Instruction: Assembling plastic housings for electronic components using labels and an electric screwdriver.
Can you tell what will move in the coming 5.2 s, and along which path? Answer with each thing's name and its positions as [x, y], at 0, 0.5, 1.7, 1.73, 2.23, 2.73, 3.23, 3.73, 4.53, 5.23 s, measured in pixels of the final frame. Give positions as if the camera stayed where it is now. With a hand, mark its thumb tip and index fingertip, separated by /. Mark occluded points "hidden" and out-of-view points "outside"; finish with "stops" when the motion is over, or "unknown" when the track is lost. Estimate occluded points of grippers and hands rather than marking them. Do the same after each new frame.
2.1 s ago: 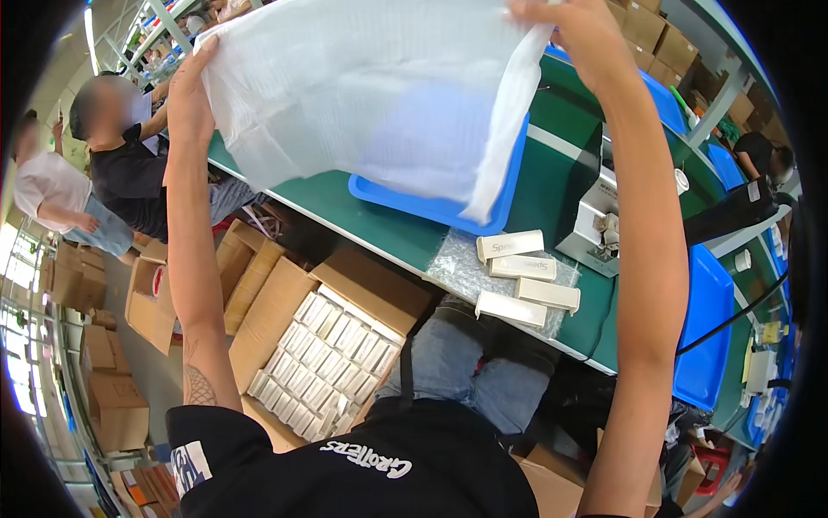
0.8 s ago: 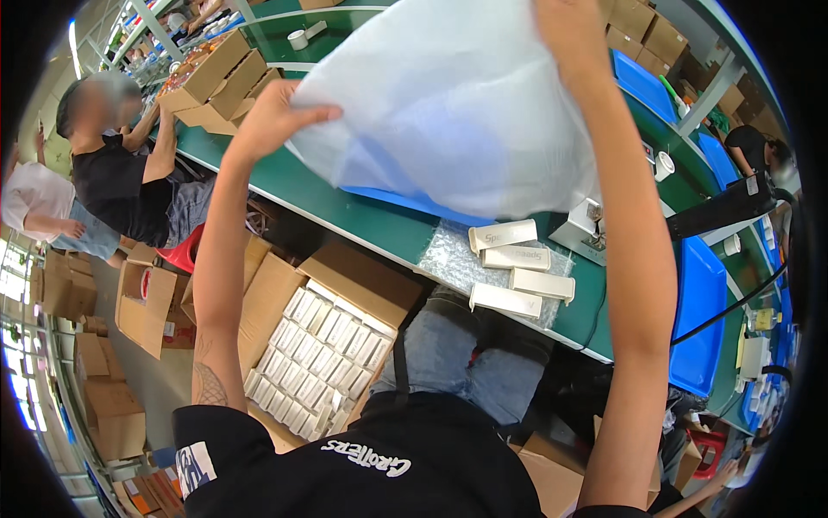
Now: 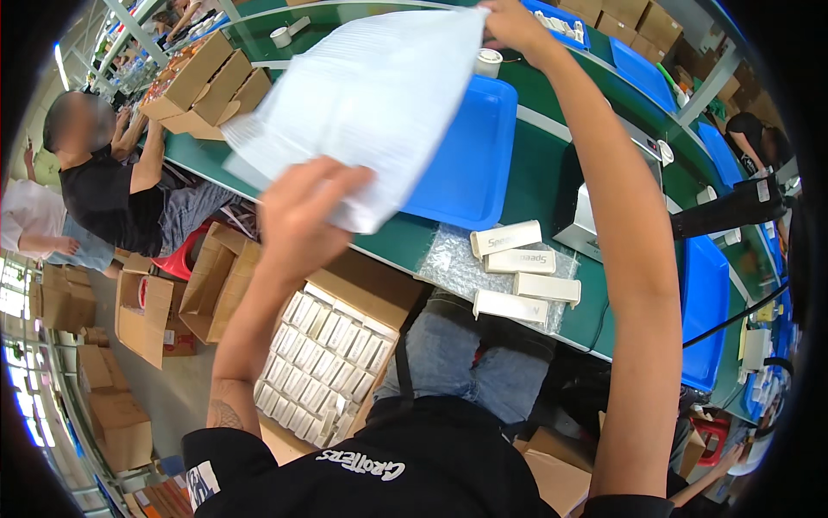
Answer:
white foam sheet: [362, 110] [423, 145] [419, 149] [419, 148] [415, 123] [435, 87] [429, 118] [445, 122] [440, 131] [445, 126]
left hand: [340, 200]/[360, 177] [445, 222]/[453, 184] [324, 193]/[347, 182] [324, 193]/[346, 183] [343, 101]/[352, 100] [391, 92]/[387, 90] [432, 130]/[442, 97] [441, 137]/[440, 104] [490, 117]/[497, 90] [501, 276]/[522, 247]
right hand: [467, 21]/[461, 26] [499, 72]/[475, 44] [509, 164]/[502, 170] [508, 159]/[499, 164] [486, 166]/[471, 155] [493, 105]/[492, 110] [450, 135]/[450, 101] [463, 144]/[475, 127] [495, 165]/[497, 154] [534, 326]/[535, 293]

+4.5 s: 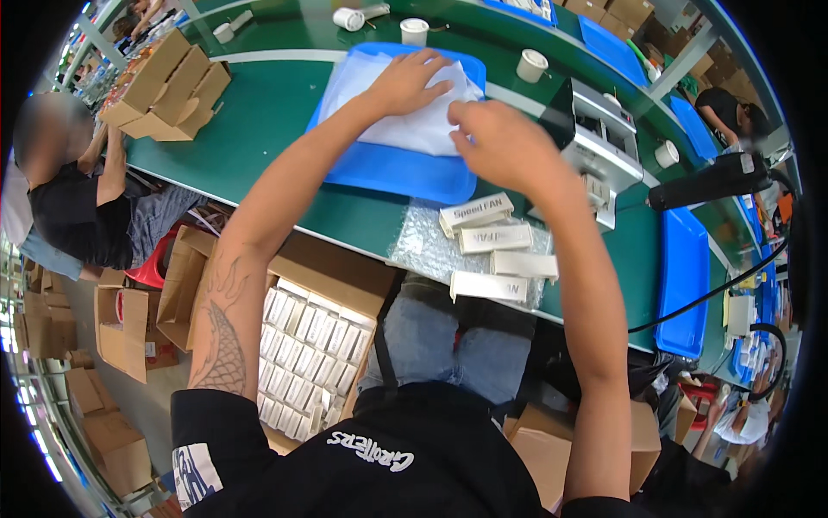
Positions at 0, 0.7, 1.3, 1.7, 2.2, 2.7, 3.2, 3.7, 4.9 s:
blue plastic tray: [397, 129] [397, 129] [397, 129] [397, 129] [397, 129] [402, 118] [394, 148] stops
pair of white Speed FAN housings: [485, 225] [498, 223] [500, 236] [366, 74] [378, 95] [370, 112] stops
pair of white Speed FAN housings: [506, 276] [501, 277] [503, 287] [478, 148] [415, 118] stops
left hand: [453, 92]/[460, 65] [476, 254]/[494, 222] [484, 259]/[491, 229] [379, 98]/[354, 88] [376, 91]/[355, 71] [377, 85]/[366, 75] [282, 89]/[283, 80] [267, 340]/[259, 335] [340, 426]/[326, 413]
right hand: [461, 140]/[463, 128] [514, 303]/[512, 269] [525, 303]/[526, 276] [480, 160]/[476, 129] [442, 158]/[456, 131] [446, 126]/[460, 110] [469, 166]/[477, 138] [377, 342]/[370, 335] [329, 343]/[329, 337]

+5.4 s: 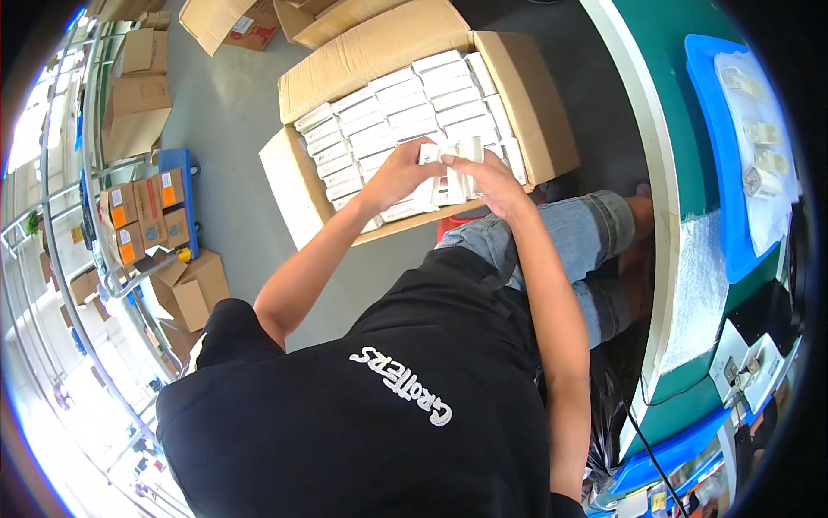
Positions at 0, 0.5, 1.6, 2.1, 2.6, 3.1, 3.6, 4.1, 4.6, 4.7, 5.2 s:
bunch of white Speed FAN housings: [461, 168] [459, 168] [773, 219] [768, 190] stops
white Speed FAN housing: hidden hidden outside [733, 60] hidden hidden hidden hidden hidden hidden hidden
bunch of white Speed FAN housings: hidden hidden hidden hidden hidden hidden [524, 232] [535, 173] [481, 108] [512, 112] [578, 156]
left hand: [446, 166]/[445, 159] [439, 140]/[439, 137] [441, 29]/[427, 25] unknown
right hand: [447, 158]/[441, 153] [458, 152]/[447, 141] [787, 203]/[783, 208] unknown

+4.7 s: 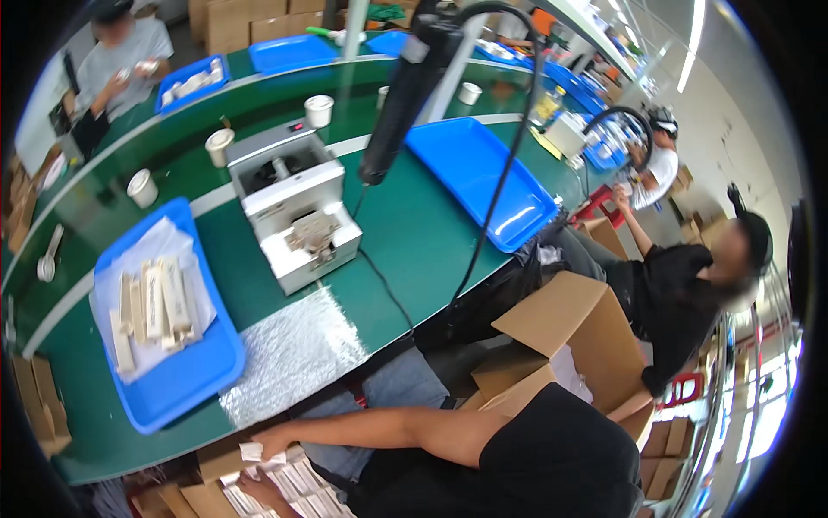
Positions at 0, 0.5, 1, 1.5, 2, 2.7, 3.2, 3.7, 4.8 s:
bunch of white Speed FAN housings: [259, 453] [257, 442] [255, 415] [144, 281] [158, 309] stops
white Speed FAN housing: hidden hidden [237, 482] [227, 498] [238, 412] [276, 335] [385, 303] [381, 293] [350, 320]
white cylindrical fan head with wires: hidden hidden hidden hidden [87, 255] [105, 203] [296, 341] [307, 359] [331, 351]
left hand: [257, 474]/[243, 474] [243, 475]/[241, 473] [240, 478]/[225, 486] [221, 500]/[219, 504] [196, 399]/[181, 385] [119, 205]/[112, 182] [325, 344]/[306, 325] [323, 331]/[322, 325] [350, 359]/[321, 309]
right hand: [268, 465]/[254, 458] [281, 474]/[259, 457] [272, 485]/[229, 459] [119, 312]/[137, 282] [250, 429]/[220, 392] [292, 353]/[267, 324] [395, 296]/[395, 272] [392, 277]/[375, 256] [341, 335]/[326, 289]

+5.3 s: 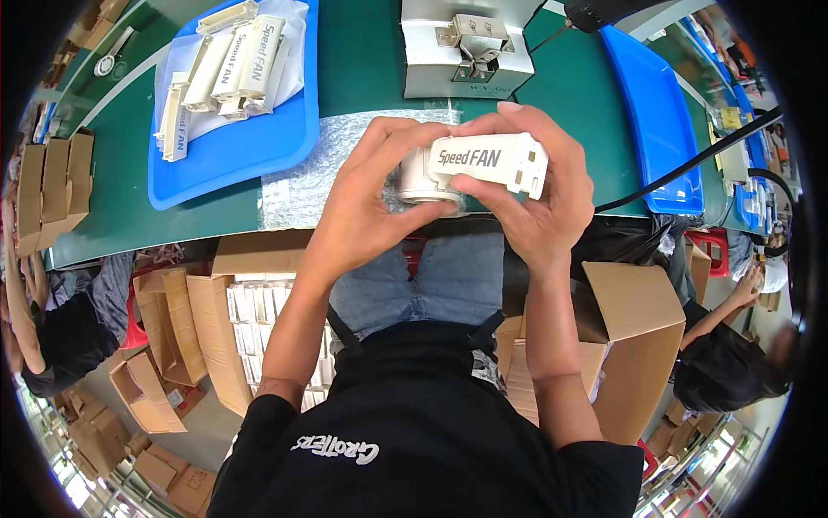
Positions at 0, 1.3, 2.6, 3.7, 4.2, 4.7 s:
white Speed FAN housing: [486, 162] [473, 165] [428, 92] [445, 88] [449, 89] [435, 93]
white cylindrical fan head with wires: [422, 177] [427, 176] [432, 137] stops
black electric screwdriver: [602, 12] [602, 12] [664, 45] hidden hidden outside
left hand: [443, 209]/[448, 130] [449, 206]/[446, 130] [441, 165]/[420, 105] [450, 161]/[423, 97] [451, 163]/[424, 98] [448, 166]/[421, 108]
right hand: [452, 175]/[497, 108] [453, 185]/[461, 106] unknown

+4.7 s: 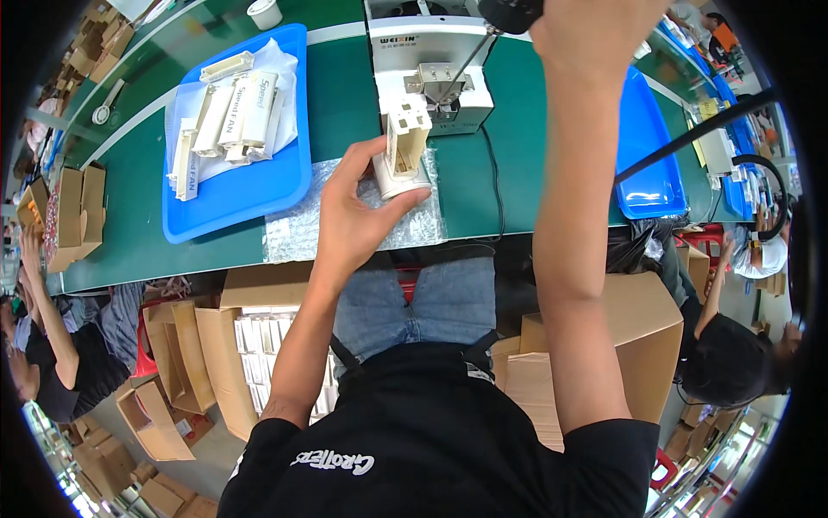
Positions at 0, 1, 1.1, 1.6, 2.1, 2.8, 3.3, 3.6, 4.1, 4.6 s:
black electric screwdriver: [512, 13] [494, 51] [480, 48] [474, 45] [432, 55] outside [507, 19] [500, 45] [461, 56] [449, 60]

